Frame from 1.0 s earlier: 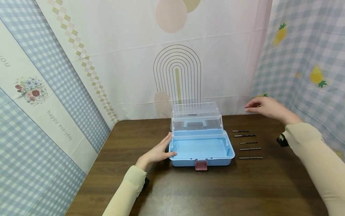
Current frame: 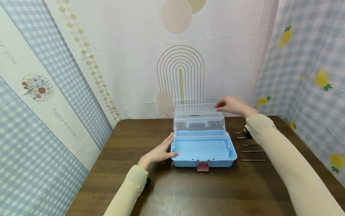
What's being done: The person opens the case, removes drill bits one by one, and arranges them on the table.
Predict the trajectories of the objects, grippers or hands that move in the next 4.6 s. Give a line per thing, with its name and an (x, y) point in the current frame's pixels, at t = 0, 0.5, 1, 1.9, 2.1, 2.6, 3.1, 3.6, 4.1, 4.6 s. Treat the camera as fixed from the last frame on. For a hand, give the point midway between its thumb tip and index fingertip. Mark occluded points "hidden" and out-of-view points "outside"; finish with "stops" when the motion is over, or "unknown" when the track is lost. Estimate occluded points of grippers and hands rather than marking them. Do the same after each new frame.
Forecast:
short black and silver drill bit: (195, 115) (195, 115) (195, 115) (195, 115) (195, 114) (194, 116) (195, 113) (197, 110) (200, 108) (216, 104)
right hand: (216, 110) (208, 108) (202, 113) (199, 115) (198, 115) (198, 117) (198, 114) (200, 110) (203, 108) (219, 104)

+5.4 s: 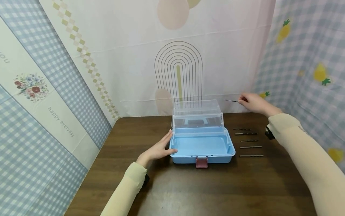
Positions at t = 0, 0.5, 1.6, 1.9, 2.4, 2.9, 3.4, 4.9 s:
short black and silver drill bit: (232, 101) (237, 110) (249, 135) (252, 141) (253, 160) (253, 171) (253, 175) (251, 176)
right hand: (239, 102) (245, 111) (261, 137) (262, 143) (264, 161) (263, 171) (263, 174) (260, 176)

